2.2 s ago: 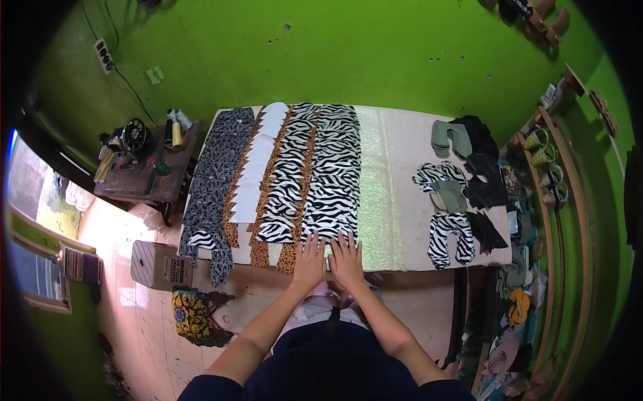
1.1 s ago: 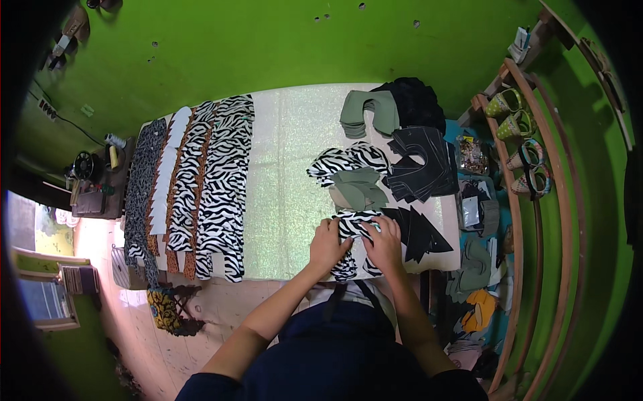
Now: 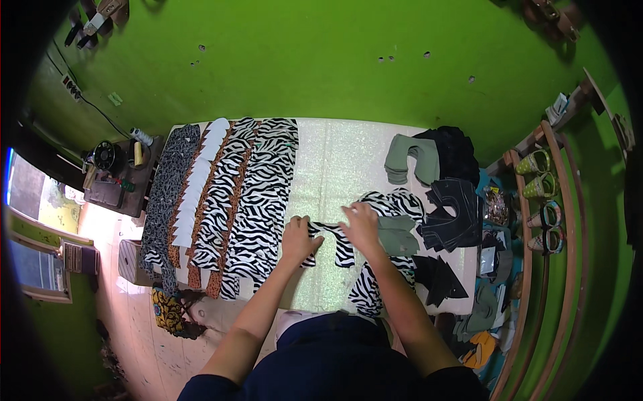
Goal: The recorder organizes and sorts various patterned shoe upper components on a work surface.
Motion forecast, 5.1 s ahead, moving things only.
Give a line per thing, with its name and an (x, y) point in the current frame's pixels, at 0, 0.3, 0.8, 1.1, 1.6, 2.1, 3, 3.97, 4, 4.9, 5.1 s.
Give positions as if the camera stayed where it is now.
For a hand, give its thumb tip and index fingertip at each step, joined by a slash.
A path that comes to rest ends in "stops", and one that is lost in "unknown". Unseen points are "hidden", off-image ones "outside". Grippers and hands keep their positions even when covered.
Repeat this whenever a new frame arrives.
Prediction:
U-shaped zebra-print shoe upper: (328, 228) (333, 230) (330, 231) (330, 231) (323, 234) (325, 233) (326, 234) (313, 127) (314, 128) (313, 123) (313, 123)
small zebra-print fabric piece: (376, 203) (365, 206) (340, 205) (327, 222) (321, 229) (324, 229) (325, 232) (313, 126) stops
left hand: (320, 239)/(306, 218) (330, 229)/(324, 211) (326, 212)/(327, 209) (312, 225)/(311, 227) (310, 234)/(306, 237) (309, 235)/(305, 237) (306, 235)/(306, 226) (296, 134)/(294, 129) (296, 133)/(295, 128) (369, 267)/(367, 256) (376, 284)/(369, 264)
right hand: (341, 223)/(344, 207) (365, 218)/(366, 203) (341, 215)/(344, 197) (334, 227)/(337, 216) (334, 236)/(335, 226) (337, 237)/(344, 224) (341, 238)/(346, 227) (329, 137)/(333, 128) (329, 136)/(333, 127) (379, 259)/(377, 251) (390, 274)/(396, 261)

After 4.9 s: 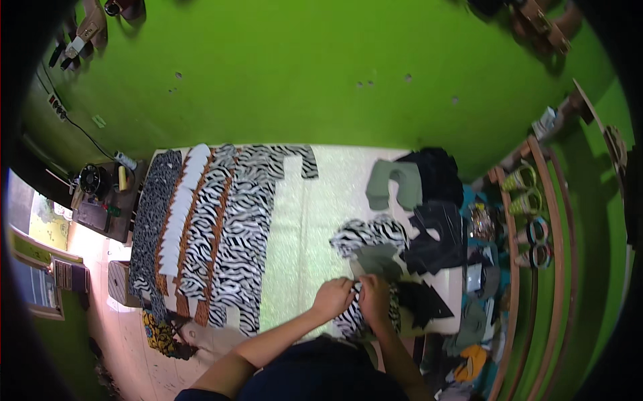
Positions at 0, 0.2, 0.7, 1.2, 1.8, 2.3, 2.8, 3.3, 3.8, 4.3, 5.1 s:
U-shaped zebra-print shoe upper: (360, 295) (373, 299) (378, 311) (336, 298) (294, 265) (304, 264) (299, 266) stops
small zebra-print fabric piece: (354, 238) (354, 238) (354, 238) (354, 238) (354, 238) (349, 237) (325, 242) (333, 244) (322, 245) (300, 257) (304, 260)
left hand: (354, 295)/(351, 285) (362, 310)/(354, 291) (360, 309)/(348, 290) (333, 296)/(318, 279) (300, 271)/(288, 259) (316, 264)/(310, 255) (318, 247)/(320, 245) (332, 252)/(326, 227) (316, 248)/(316, 244) (289, 262)/(281, 267) (292, 266)/(286, 263)
right hand: (364, 287)/(362, 279) (375, 301)/(381, 288) (380, 305)/(388, 294) (347, 296)/(357, 278) (339, 247)/(341, 234) (354, 246)/(358, 228) (332, 249)/(335, 233) (338, 254)/(340, 250) (335, 249)/(339, 245) (317, 264)/(319, 257) (322, 270)/(325, 262)

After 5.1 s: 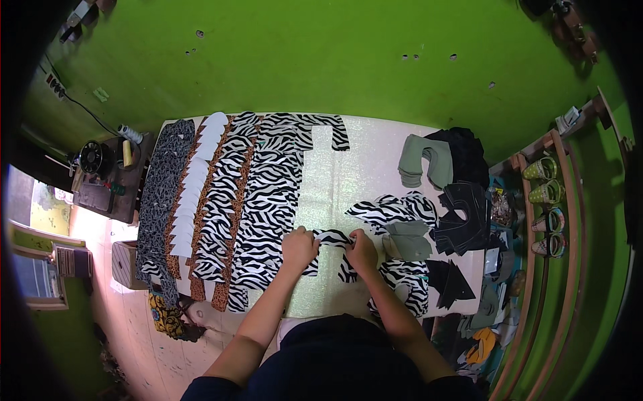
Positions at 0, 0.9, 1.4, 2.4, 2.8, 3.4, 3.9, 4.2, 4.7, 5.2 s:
U-shaped zebra-print shoe upper: (333, 241) (336, 237) (325, 147) (322, 130) stops
small zebra-print fabric piece: (332, 237) (336, 237) (325, 148) (322, 129) stops
U-shaped zebra-print shoe upper: (401, 271) (401, 271) (401, 271) (401, 271) (401, 271) (402, 271) (347, 241) (327, 233) (334, 235) (334, 234)
small zebra-print fabric piece: (370, 212) (370, 212) (370, 212) (370, 212) (370, 212) (370, 212) (370, 212) (370, 212) (364, 209) (338, 226)
left hand: (317, 243)/(310, 240) (322, 240)/(323, 234) (308, 158)/(301, 152) (338, 212)/(338, 204) (380, 279)/(378, 264) (390, 290)/(381, 269) (337, 259)/(323, 239) (319, 250)/(306, 235) (325, 236)/(316, 221) (327, 227)/(324, 225)
right hand: (348, 247)/(351, 238) (349, 241)/(354, 235) (342, 154)/(347, 148) (343, 208)/(342, 202) (391, 273)/(395, 263) (412, 285)/(419, 272) (359, 249)/(362, 236) (337, 241)/(342, 230) (365, 210)/(374, 202) (342, 229)/(343, 220)

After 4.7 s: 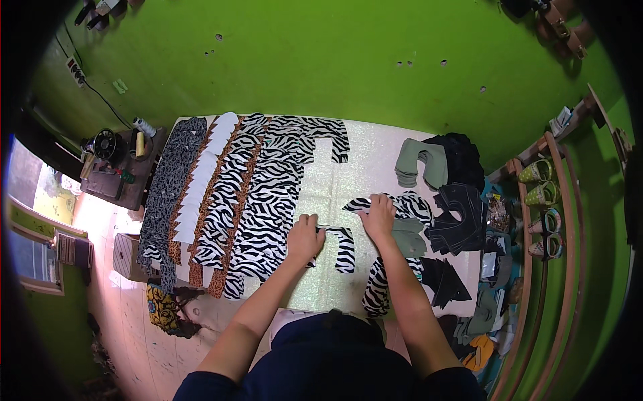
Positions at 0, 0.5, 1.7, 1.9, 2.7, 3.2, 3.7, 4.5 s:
U-shaped zebra-print shoe upper: (332, 231) (331, 229) (332, 233) (330, 233) (332, 232) (322, 163) (324, 138) (323, 142)
small zebra-print fabric piece: (361, 206) (335, 218) (333, 229) (330, 229) (332, 229) (322, 159) (324, 135) (323, 141)
left hand: (323, 231)/(315, 216) (325, 222)/(323, 221) (313, 243)/(317, 235) (309, 241)/(311, 234) (311, 233)/(315, 227) (306, 170)/(302, 159) (320, 160)/(315, 145) (337, 250)/(340, 242)
right hand: (363, 209)/(371, 201) (339, 225)/(341, 216) (342, 237)/(355, 230) (350, 238)/(355, 232) (345, 242)/(350, 232) (338, 172)/(344, 162) (325, 167)/(329, 153) (351, 252)/(351, 244)

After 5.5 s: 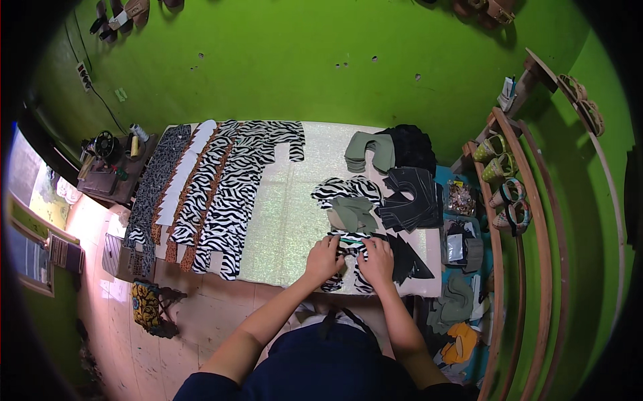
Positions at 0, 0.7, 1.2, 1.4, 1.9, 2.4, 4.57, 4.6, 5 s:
U-shaped zebra upper with green marks: (351, 243) (286, 214) (295, 219) (294, 219) (288, 220) (288, 220) (281, 182) (281, 178) (280, 149)
small zebra-print fabric piece: (330, 190) (330, 190) (327, 193) (327, 191) (291, 197) (288, 213) (280, 177) (280, 174) (279, 146)
left hand: (341, 257)/(337, 235) (279, 227)/(272, 209) (292, 223)/(290, 209) (298, 220)/(297, 210) (285, 211)/(289, 210) (276, 223)/(276, 222) (269, 192)/(265, 188) (267, 187)/(264, 183) (265, 157)/(263, 153)
right hand: (362, 254)/(364, 241) (296, 223)/(299, 213) (329, 206)/(333, 192) (330, 195)/(332, 188) (296, 211)/(293, 202) (300, 220)/(305, 212) (299, 188)/(306, 181) (299, 183)/(305, 177) (297, 156)/(298, 153)

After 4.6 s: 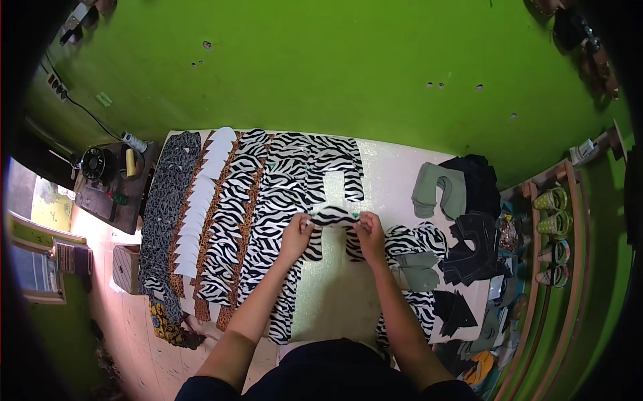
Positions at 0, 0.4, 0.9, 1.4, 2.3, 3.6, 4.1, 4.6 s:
U-shaped zebra upper with green marks: (333, 219) (328, 175) stops
small zebra-print fabric piece: (333, 216) (328, 172) (331, 173) stops
U-shaped zebra-print shoe upper: (414, 301) (414, 301) (414, 301) (414, 301) (418, 304) (359, 269) (352, 269) (352, 269)
small zebra-print fabric piece: hidden hidden hidden (395, 239) (395, 239) (388, 239) (380, 243) (345, 255)
left hand: (313, 226)/(308, 219) (307, 184)/(305, 178) (313, 199)/(314, 188) (361, 299)/(361, 292) (404, 313)/(408, 301) (362, 257)/(360, 245) (375, 249)/(373, 236) (329, 261)/(324, 259)
right hand: (354, 224)/(361, 214) (349, 183)/(351, 179) (346, 194)/(344, 185) (380, 303)/(377, 292) (415, 311)/(415, 304) (392, 242)/(397, 223) (384, 243)/(382, 235) (352, 261)/(358, 253)

